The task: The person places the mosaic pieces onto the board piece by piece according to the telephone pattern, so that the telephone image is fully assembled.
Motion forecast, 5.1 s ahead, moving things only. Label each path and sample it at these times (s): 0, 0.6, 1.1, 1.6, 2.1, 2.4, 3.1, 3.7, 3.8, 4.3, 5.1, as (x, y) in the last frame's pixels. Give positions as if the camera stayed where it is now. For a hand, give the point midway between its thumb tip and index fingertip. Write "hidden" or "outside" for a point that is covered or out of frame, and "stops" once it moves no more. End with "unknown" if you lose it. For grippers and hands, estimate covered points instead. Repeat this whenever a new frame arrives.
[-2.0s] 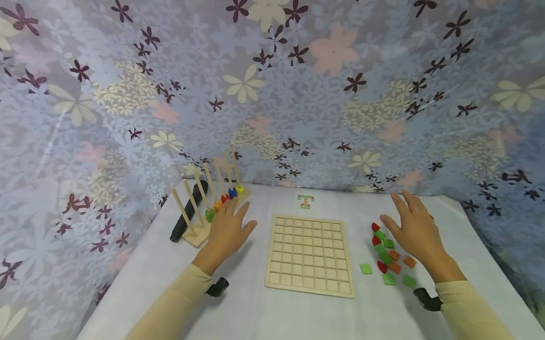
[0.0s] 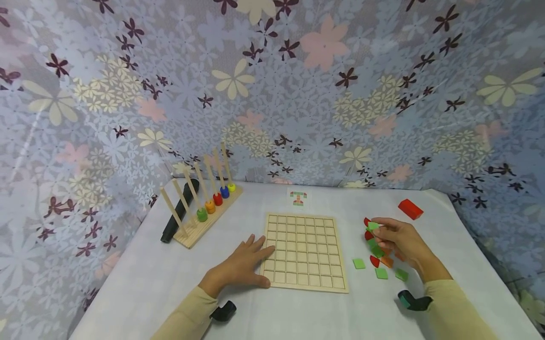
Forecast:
green square tile: (373, 227) (326, 232) (322, 237) stops
red quarter-circle tile: (401, 233) (401, 233) (401, 233) (401, 233) (401, 233) (400, 232) (399, 230) (372, 208) (362, 207) (326, 219) (319, 230)
right hand: (376, 224) (331, 231) (326, 237) (339, 229) (407, 223) (402, 230) (402, 224) (375, 207) (365, 207) (330, 220) (325, 229)

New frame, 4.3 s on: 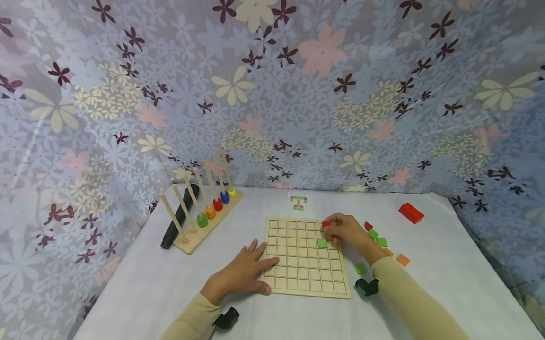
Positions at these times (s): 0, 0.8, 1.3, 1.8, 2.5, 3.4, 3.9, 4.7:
red quarter-circle tile: (326, 224) (320, 234) stops
green square tile: (381, 242) (381, 242) (381, 242) (381, 242) (381, 242) (381, 241) (382, 234) (330, 218)
right hand: (330, 225) (325, 233) (334, 224) (382, 221) (388, 234) (385, 241) (383, 231) (336, 217)

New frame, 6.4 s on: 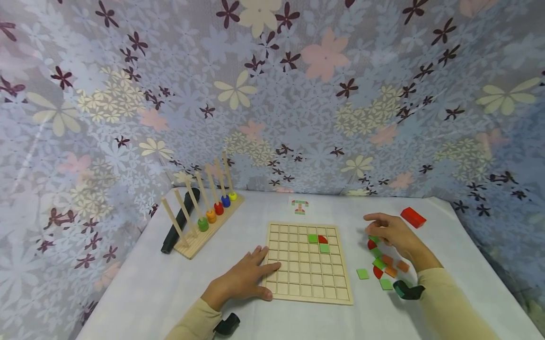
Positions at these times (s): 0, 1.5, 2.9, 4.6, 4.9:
green square tile: (375, 239) (376, 241) (336, 221) (303, 237) (303, 238)
right hand: (368, 223) (382, 242) (341, 221) (314, 228) (370, 222)

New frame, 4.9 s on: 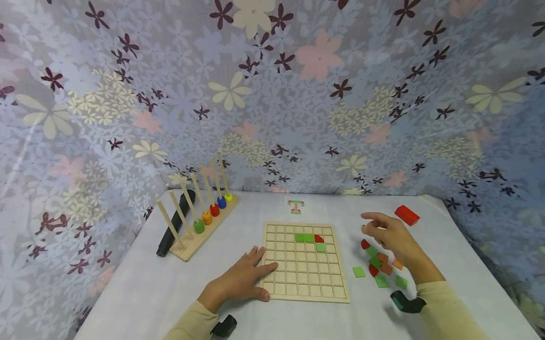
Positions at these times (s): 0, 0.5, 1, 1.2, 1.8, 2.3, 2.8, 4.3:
green square tile: (376, 263) (376, 263) (375, 262) (375, 260) (374, 261) (378, 256) (366, 226) (291, 236)
right hand: (365, 220) (377, 249) (377, 257) (376, 257) (378, 258) (379, 252) (366, 223) (296, 235)

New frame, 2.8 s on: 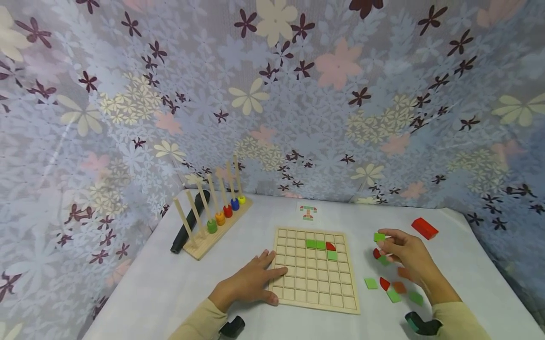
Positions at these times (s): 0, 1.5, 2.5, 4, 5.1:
green square tile: (380, 237) (302, 242) stops
red quarter-circle tile: (379, 240) (379, 240) (379, 240) (382, 241) (371, 225)
right hand: (381, 234) (307, 242) (318, 233) (384, 241) (373, 221)

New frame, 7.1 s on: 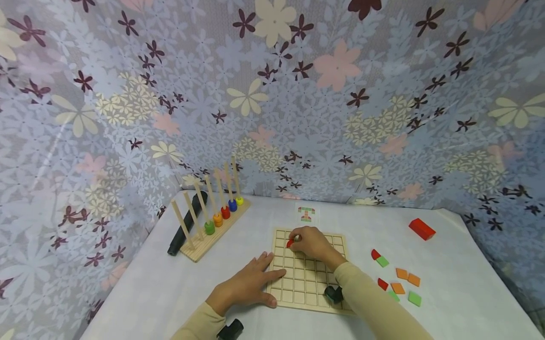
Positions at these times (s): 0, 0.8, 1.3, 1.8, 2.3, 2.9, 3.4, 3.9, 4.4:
right hand: (296, 243) (296, 243) (299, 239) (351, 236) (415, 245) (418, 258) (406, 252) (386, 256) (384, 264)

